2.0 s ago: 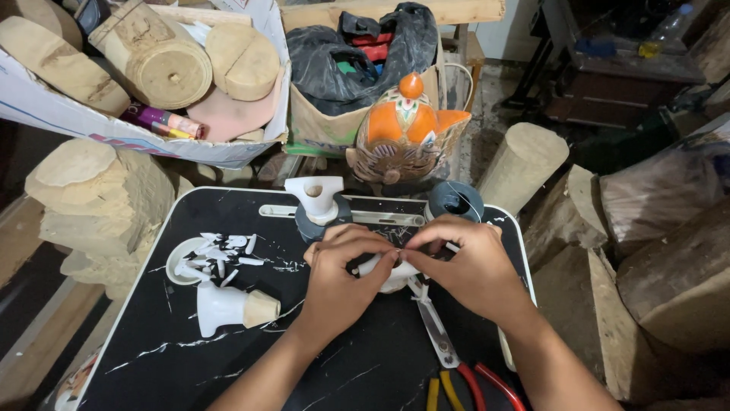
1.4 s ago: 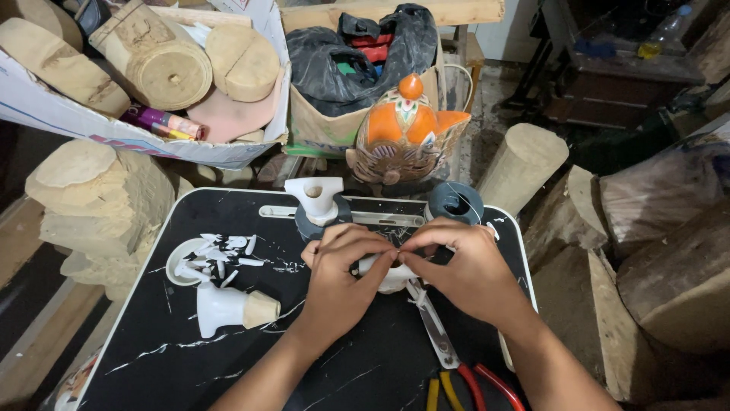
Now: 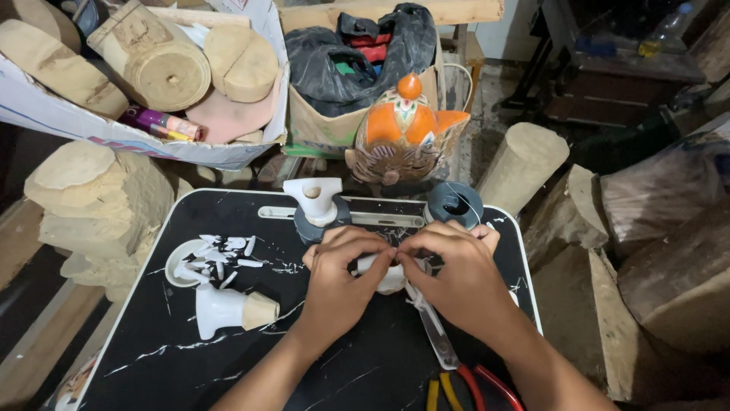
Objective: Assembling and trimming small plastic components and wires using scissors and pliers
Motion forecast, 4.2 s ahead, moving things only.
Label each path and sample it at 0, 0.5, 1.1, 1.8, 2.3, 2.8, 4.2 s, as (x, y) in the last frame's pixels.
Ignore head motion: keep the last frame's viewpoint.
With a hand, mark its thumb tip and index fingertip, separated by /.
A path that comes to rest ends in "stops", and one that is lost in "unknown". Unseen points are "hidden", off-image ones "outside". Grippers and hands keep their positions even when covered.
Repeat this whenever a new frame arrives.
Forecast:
left hand: (391, 250)/(393, 251) (389, 249)/(392, 250) (393, 254)/(393, 256) (395, 258)/(395, 255) (393, 257)/(397, 257) (396, 259)/(394, 262) (395, 264)/(400, 261)
right hand: (397, 260)/(399, 259) (401, 257)/(399, 253) (397, 258)/(399, 257) (399, 252)/(399, 249) (394, 248)/(392, 247) (439, 261)/(425, 249) (416, 258)/(408, 257)

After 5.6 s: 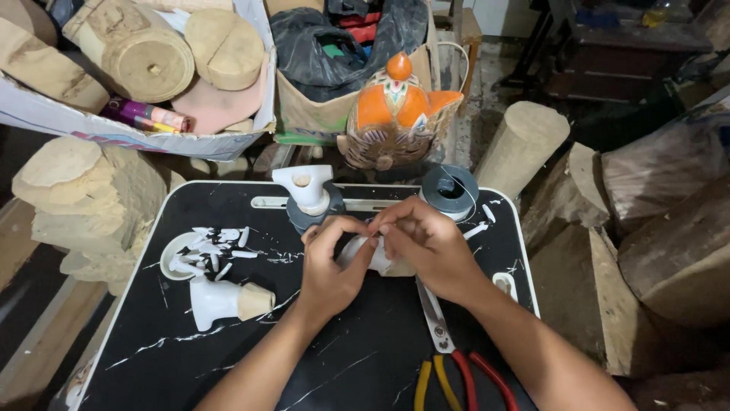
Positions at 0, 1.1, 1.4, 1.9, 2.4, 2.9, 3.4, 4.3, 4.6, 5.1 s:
short thin white string: (378, 234) (372, 226) (372, 224) (372, 223) (376, 220) (370, 218) (374, 225) (374, 230) (377, 231) (374, 225)
left hand: (375, 240)/(369, 236) (375, 231)/(375, 229) (368, 228)/(373, 224) (369, 228)/(373, 225) (365, 225)/(371, 225) (360, 226)/(364, 225) (360, 224)/(340, 211) (373, 233)/(324, 192) (380, 237)/(337, 196) (372, 231)/(337, 202)

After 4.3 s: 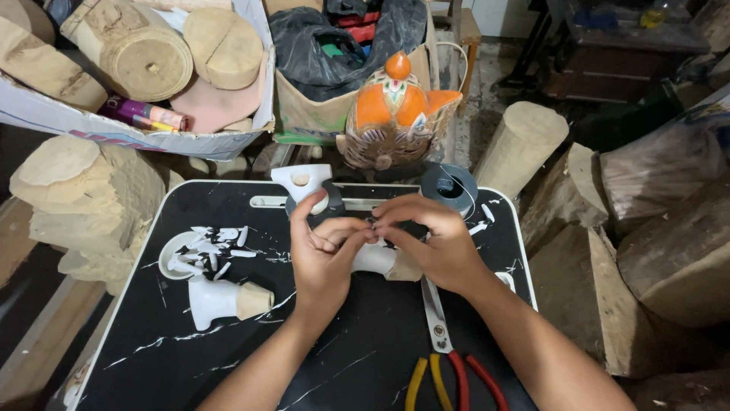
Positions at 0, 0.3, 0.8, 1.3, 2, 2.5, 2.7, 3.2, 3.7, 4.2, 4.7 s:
left hand: (372, 232)/(323, 191) (379, 236)/(336, 195) (371, 230)/(336, 201) (373, 229)/(338, 200) (368, 230)/(341, 204) (370, 234)/(361, 222) (367, 232)/(367, 229) (361, 227)/(354, 224) (364, 229)/(352, 223) (363, 227)/(352, 220) (367, 226)/(361, 226)

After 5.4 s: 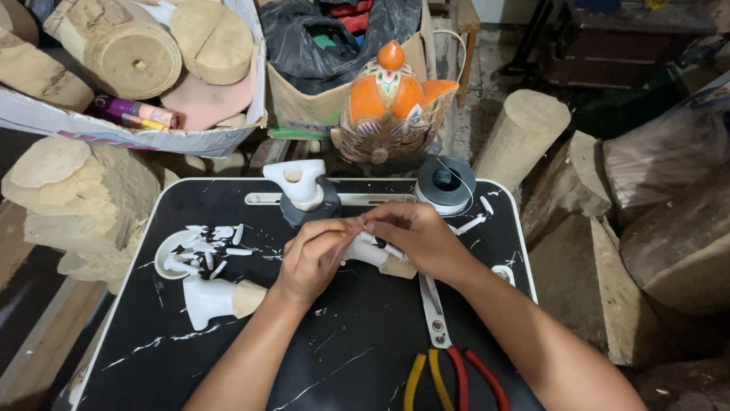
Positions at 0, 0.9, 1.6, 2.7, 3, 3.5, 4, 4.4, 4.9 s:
short thin white string: (363, 224) (362, 225) (366, 222) (368, 218) (374, 218) (375, 218) (376, 212) (373, 212) (369, 217)
left hand: (358, 224)/(348, 226) (361, 226)/(345, 229) (351, 228)/(323, 223) (365, 222)/(365, 222) (364, 225)/(356, 235) (362, 225)/(357, 236) (365, 226)/(371, 227) (369, 225)/(365, 217) (361, 223)/(318, 193)
right hand: (367, 228)/(360, 222) (370, 225)/(360, 220) (382, 218)/(376, 214) (372, 208)/(372, 205) (381, 205)/(381, 204) (385, 203)/(386, 206) (383, 204)/(382, 199) (381, 210)/(381, 202) (378, 218)/(378, 209)

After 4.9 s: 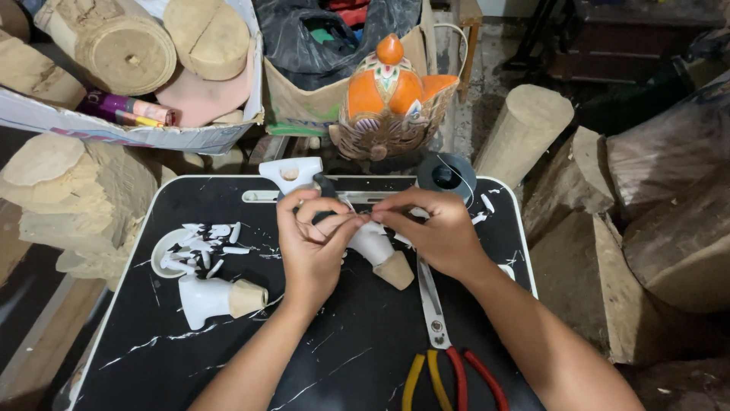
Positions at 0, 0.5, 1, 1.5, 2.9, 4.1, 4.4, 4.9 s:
left hand: (359, 221)/(314, 190) (368, 226)/(318, 189) (374, 229)/(334, 194) (368, 226)/(344, 203) (366, 228)/(339, 203) (359, 225)/(339, 209) (360, 223)/(341, 216) (365, 225)/(340, 221)
right hand: (375, 217)/(376, 207) (369, 221)/(370, 214) (374, 222)/(372, 218) (374, 222)/(369, 210) (366, 223)/(360, 214) (366, 237)/(363, 229) (368, 230)/(363, 219) (372, 223)/(363, 218)

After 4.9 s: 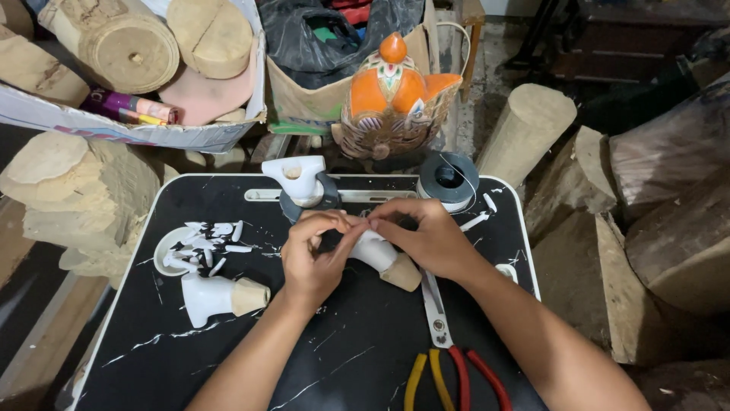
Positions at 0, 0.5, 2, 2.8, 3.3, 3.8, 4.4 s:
left hand: (367, 225)/(342, 220) (365, 228)/(335, 226) (362, 227)/(322, 212) (370, 221)/(372, 219) (371, 222)/(370, 222) (366, 224)/(367, 221) (366, 221)/(358, 202)
right hand: (374, 222)/(365, 218) (371, 228)/(365, 223) (370, 224)/(365, 217) (381, 218)/(373, 199) (372, 224)/(369, 215) (374, 224)/(379, 212) (371, 220)/(385, 199)

